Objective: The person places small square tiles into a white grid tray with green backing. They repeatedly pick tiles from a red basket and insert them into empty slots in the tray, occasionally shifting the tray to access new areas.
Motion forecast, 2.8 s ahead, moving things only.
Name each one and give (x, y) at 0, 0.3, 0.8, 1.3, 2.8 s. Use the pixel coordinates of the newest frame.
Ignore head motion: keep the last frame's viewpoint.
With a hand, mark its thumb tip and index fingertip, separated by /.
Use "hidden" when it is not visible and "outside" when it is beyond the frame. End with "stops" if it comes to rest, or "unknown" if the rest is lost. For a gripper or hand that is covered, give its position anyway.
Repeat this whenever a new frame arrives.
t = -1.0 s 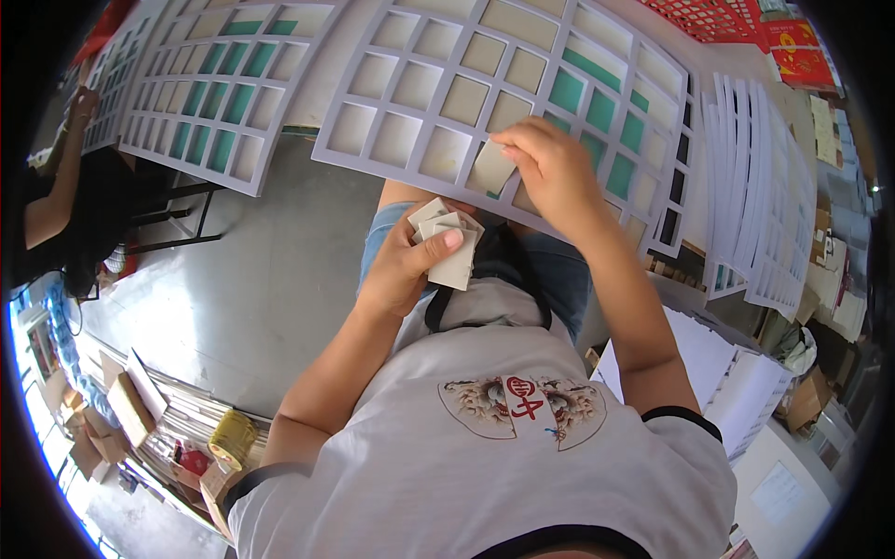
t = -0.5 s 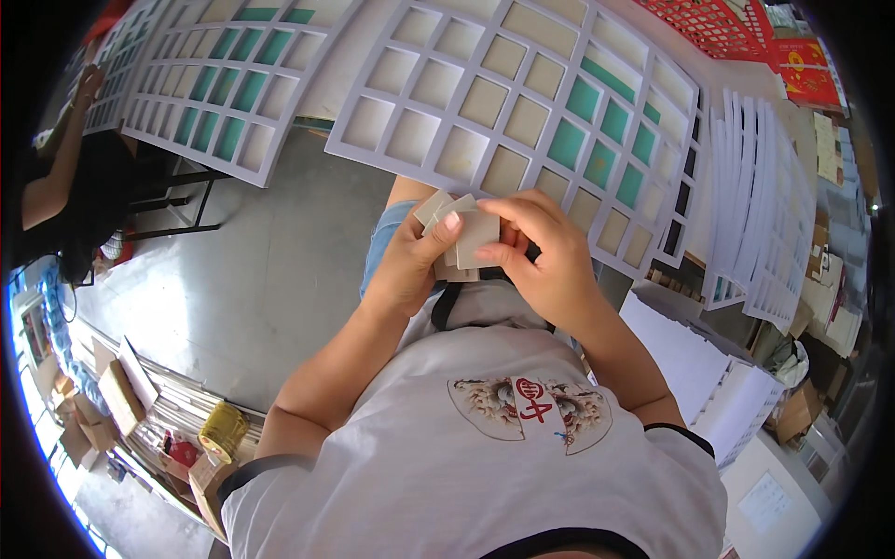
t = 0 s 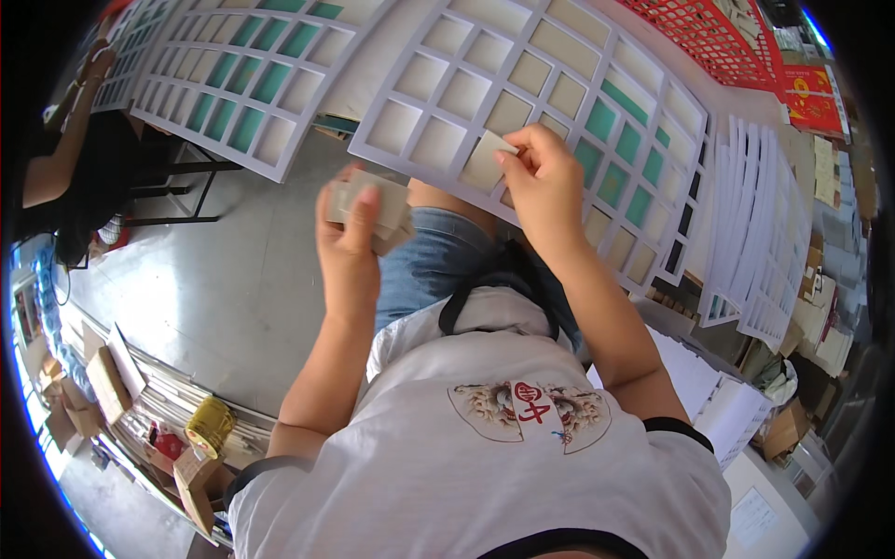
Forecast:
white grid tray: (543, 115) (554, 119) (603, 135) (764, 225) (789, 242)
stack of beige square tiles: (372, 210) (361, 178) (309, 214) (697, 277) (510, 257)
beige square tile: (526, 193) (527, 198) (530, 208) (745, 287) hidden
beige square tile: (488, 159) (481, 167) (488, 188) (730, 271) hidden
left hand: (370, 189)/(368, 168) (357, 151)/(349, 123) (306, 193)/(321, 152) (721, 270)/(707, 255) (507, 227)/(519, 217)
right hand: (500, 157)/(506, 149) (505, 211)/(518, 169) (679, 246)/(683, 239) (812, 308)/(807, 301) (579, 201)/(582, 180)

